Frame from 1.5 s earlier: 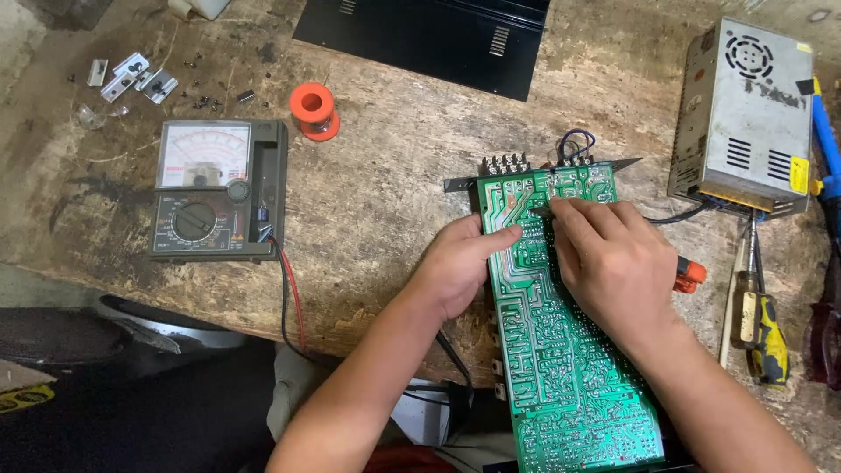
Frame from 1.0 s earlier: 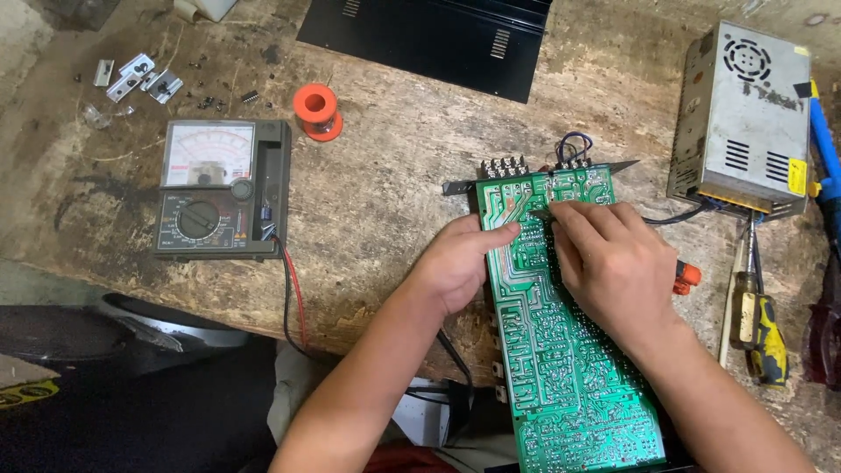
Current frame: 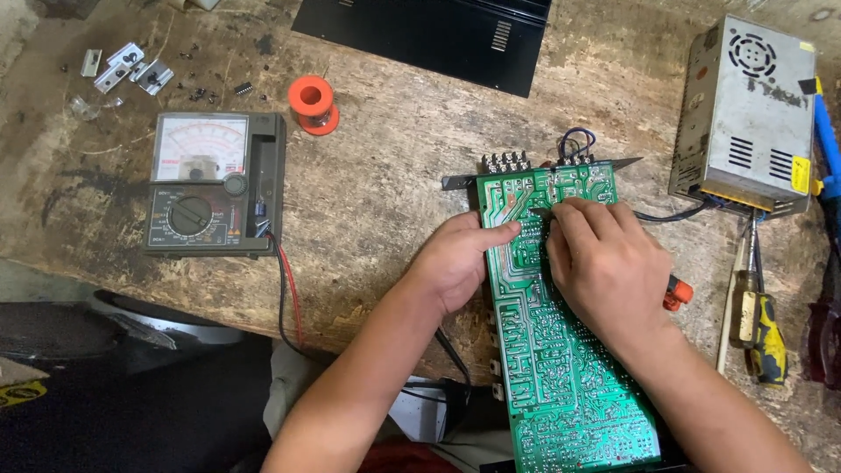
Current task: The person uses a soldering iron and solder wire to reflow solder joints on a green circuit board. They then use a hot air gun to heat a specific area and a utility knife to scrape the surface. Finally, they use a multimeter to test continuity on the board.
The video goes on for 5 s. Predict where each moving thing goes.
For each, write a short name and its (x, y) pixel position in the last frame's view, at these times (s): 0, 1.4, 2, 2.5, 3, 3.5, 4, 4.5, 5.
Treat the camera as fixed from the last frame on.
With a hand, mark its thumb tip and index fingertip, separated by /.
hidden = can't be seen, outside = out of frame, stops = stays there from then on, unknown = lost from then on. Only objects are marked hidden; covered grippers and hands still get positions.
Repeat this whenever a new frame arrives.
left hand: (529, 225)/(523, 222) (522, 227)/(519, 225) (524, 229)/(514, 224) (521, 227)/(521, 222) (519, 228)/(517, 225) (519, 227)/(520, 222) (522, 226)/(523, 222) (523, 229)/(519, 224) (511, 230)/(509, 226)

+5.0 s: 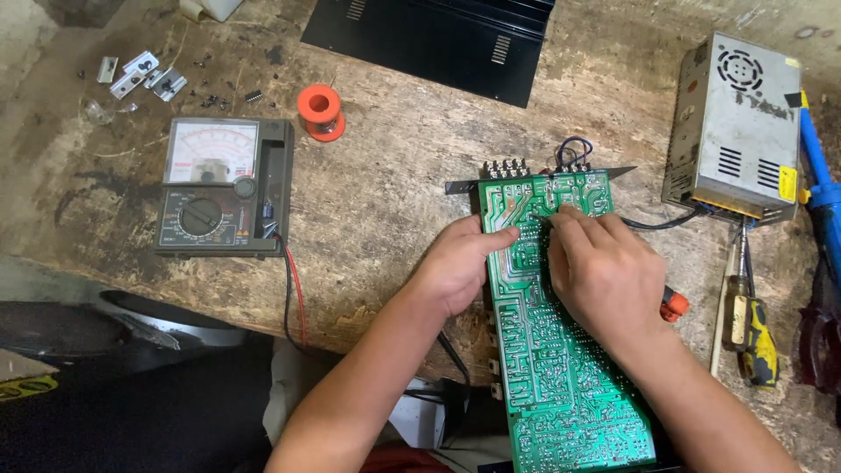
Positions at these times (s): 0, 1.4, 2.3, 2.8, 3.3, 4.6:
green circuit board: (559, 326) (560, 322) (552, 305) (554, 287) stops
orange and black utility knife: (670, 302) (665, 290) (777, 289) (715, 303) (715, 303) hidden
orange solder wire spool: (321, 112) (321, 112) (321, 112) (325, 101) (482, 120) (481, 216)
blue and black soldering iron: hidden hidden outside outside hidden (646, 217)
left hand: (510, 231)/(508, 228) (527, 227)/(520, 224) (483, 218)/(472, 192) (359, 120)/(320, 94) (507, 118)/(488, 69) (505, 184)/(498, 192)
right hand: (560, 233)/(555, 223) (550, 235)/(540, 227) outside outside unknown

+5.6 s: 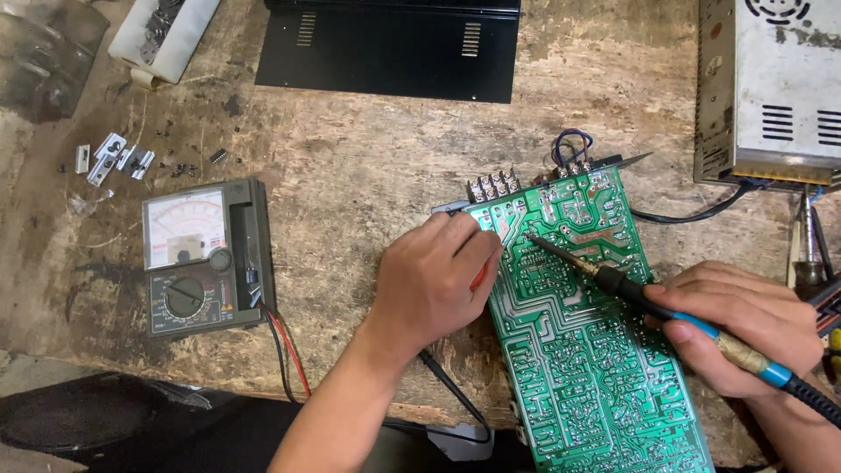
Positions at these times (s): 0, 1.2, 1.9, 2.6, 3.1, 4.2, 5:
left hand: (500, 241)/(495, 250) (496, 246)/(503, 244) (499, 248)/(500, 244) (489, 239)/(494, 241) (504, 250)/(503, 243) (504, 250)/(506, 245) (499, 246)/(508, 231)
right hand: (667, 321)/(651, 294) (674, 326)/(662, 297) (668, 329)/(656, 301) (676, 332)/(662, 301) (672, 332)/(658, 304) (673, 332)/(659, 306) (678, 336)/(662, 304)

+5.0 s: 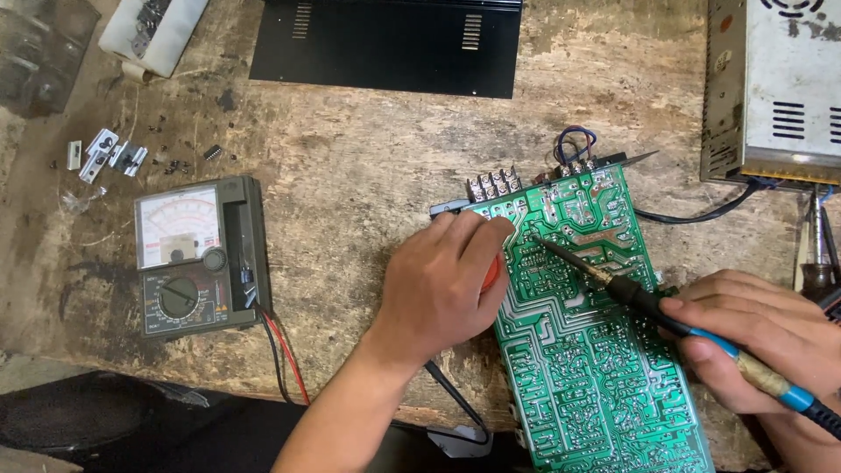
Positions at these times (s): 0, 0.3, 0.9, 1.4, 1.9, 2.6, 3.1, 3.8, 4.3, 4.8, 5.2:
green circuit board: (586, 325) (586, 325) (586, 325) (586, 325) (586, 325) (586, 325) (586, 325) (586, 325) (586, 325) (578, 333) (543, 305)
orange solder wire spool: (490, 273) (499, 277) (510, 276) (514, 278) (484, 264) (473, 261) (468, 258) (370, 203) (362, 231) stops
blue and black soldering iron: (683, 328) (684, 329) (681, 329) (684, 330) (682, 326) (676, 324) (676, 325) (761, 309) outside outside outside
left hand: (500, 247)/(510, 232) (510, 255)/(517, 233) (515, 247)/(527, 229) (514, 244)/(529, 233) (499, 235)/(503, 221) (488, 228)/(490, 219) (481, 224)/(483, 213) (398, 195)/(362, 177) (470, 376)/(389, 299) outside outside
right hand: (685, 342)/(668, 308) (683, 342)/(667, 307) (680, 339)/(663, 306) (685, 341)/(665, 308) (681, 337)/(666, 304) (674, 331)/(662, 301) (678, 339)/(663, 304) (745, 307)/(726, 270) (838, 326)/(808, 250) outside outside

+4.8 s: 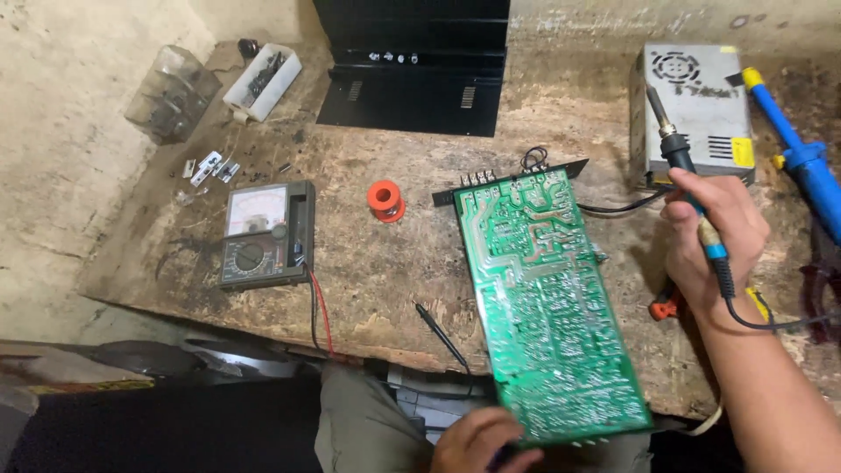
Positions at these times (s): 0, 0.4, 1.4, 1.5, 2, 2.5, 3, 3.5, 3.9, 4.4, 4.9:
green circuit board: (545, 305) (515, 276) (504, 272) stops
orange solder wire spool: (385, 201) (385, 201) (396, 148) (416, 141) (490, 208) (464, 194) (429, 171) (432, 186) (432, 188) (435, 189) (427, 183)
blue and black soldering iron: (691, 191) (680, 195) (666, 173) (659, 175) (551, 183) (587, 174) (641, 170) (617, 185) (592, 196) stops
left hand: (545, 453)/(519, 423) (466, 400)/(449, 377) (409, 148)/(404, 143) (425, 133)/(422, 133) (506, 186)/(510, 180) (472, 178)/(477, 163) (441, 151)/(446, 148) (437, 165)/(445, 166) (435, 168)/(442, 172) (437, 170)/(443, 173) (428, 167)/(436, 167)
right hand: (676, 204)/(673, 177) (667, 204)/(664, 178) (655, 185)/(655, 154) (643, 177)/(637, 153) (525, 185)/(526, 165) (563, 181)/(570, 164) (638, 157)/(631, 155) (614, 176)/(602, 171) (583, 186)/(574, 184) (570, 193)/(562, 189) (572, 191)/(565, 186)

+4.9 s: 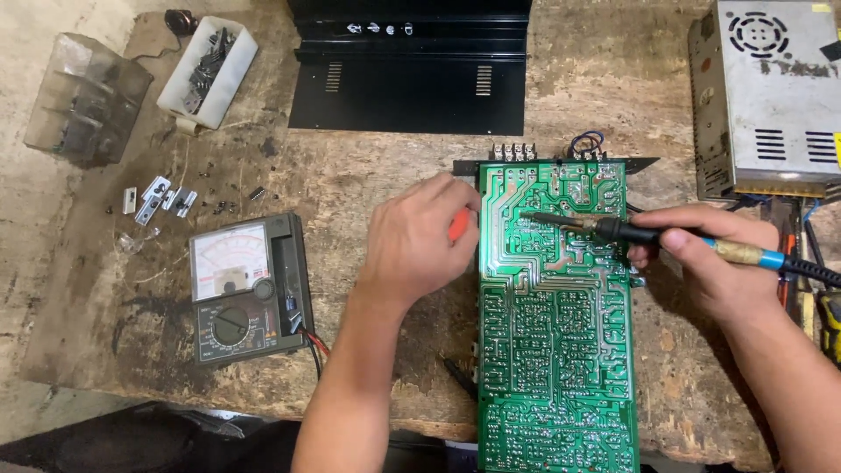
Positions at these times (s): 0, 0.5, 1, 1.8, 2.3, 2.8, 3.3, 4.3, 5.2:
orange solder wire spool: (459, 225) (462, 228) (460, 228) (462, 229) (463, 230) (465, 230) (460, 225) (389, 235) (389, 235)
blue and black soldering iron: (679, 240) (672, 240) (669, 236) (670, 235) (672, 236) (669, 235) (673, 235) outside outside
left hand: (464, 211)/(473, 209) (468, 216)/(475, 214) (467, 216)/(474, 214) (469, 217)/(475, 215) (469, 214)/(477, 215) (471, 218)/(478, 216) (466, 209)/(473, 208) (638, 396)/(606, 342) outside
right hand: (661, 232)/(644, 219) (651, 232)/(631, 221) (649, 229)/(629, 220) (648, 227)/(627, 219) (652, 226)/(630, 219) (652, 229)/(627, 220) (652, 227)/(630, 219) outside outside

